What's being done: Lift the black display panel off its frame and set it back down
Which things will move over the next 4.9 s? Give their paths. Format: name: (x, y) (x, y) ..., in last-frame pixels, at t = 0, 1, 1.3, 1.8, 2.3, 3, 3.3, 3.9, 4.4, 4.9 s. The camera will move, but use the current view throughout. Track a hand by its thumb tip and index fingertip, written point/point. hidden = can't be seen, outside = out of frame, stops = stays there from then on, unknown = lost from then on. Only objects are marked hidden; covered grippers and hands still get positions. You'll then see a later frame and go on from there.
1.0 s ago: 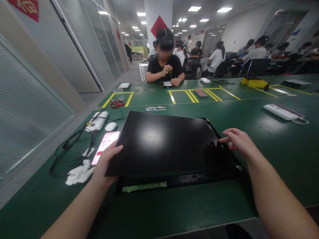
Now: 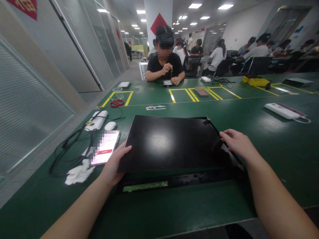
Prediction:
left hand: (135, 147)/(136, 136) (137, 148)/(137, 140) (137, 148)/(137, 139) (137, 149)/(138, 140) (135, 144)/(134, 136) (137, 149)/(136, 141) (135, 151)/(135, 144) (135, 154)/(135, 147) (136, 154)/(134, 148) (138, 155)/(139, 144)

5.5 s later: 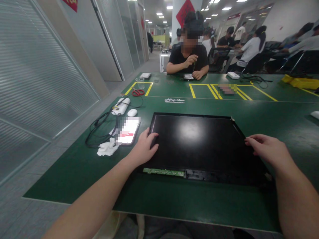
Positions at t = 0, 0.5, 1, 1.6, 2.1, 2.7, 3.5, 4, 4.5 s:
left hand: (157, 145)/(158, 136) (145, 130)/(142, 118) (141, 128)/(133, 112) (139, 128)/(130, 112) (139, 131)/(131, 115) (139, 131)/(129, 116) (124, 129)/(126, 119) (124, 129)/(129, 121) (121, 133)/(128, 128)

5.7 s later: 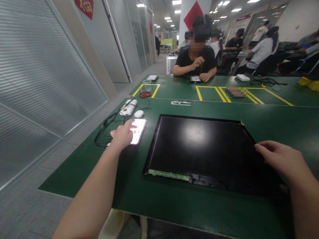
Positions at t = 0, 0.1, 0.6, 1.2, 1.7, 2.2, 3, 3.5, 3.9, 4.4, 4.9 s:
left hand: (130, 132)/(135, 121) (130, 131)/(134, 120) (128, 129)/(134, 122) (132, 130)/(138, 125) (133, 130)/(138, 126) (126, 128)/(130, 120) (146, 129)/(143, 115) (147, 130)/(144, 114) (145, 128)/(141, 113) (154, 138)/(157, 133) (153, 140)/(154, 138)

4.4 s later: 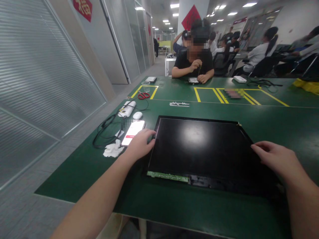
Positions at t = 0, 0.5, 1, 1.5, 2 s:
left hand: (153, 139)/(155, 134) (152, 142)/(153, 139) (152, 138)/(155, 137) (157, 134)/(153, 128) (162, 136)/(160, 130)
right hand: (252, 146)/(253, 149) (254, 144)/(257, 146) (249, 145)/(252, 144) stops

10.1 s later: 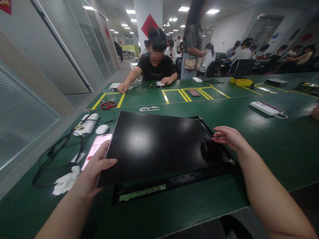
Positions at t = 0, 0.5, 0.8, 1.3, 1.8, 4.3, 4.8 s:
black display panel: (162, 145) (164, 145) (165, 144) (166, 144) (169, 144) (173, 145) (173, 145)
left hand: (119, 157)/(119, 139) (123, 157)/(124, 139) (125, 156)/(126, 139) (127, 155)/(127, 139) (132, 158)/(130, 143) (137, 155)/(132, 143) (137, 155)/(133, 143)

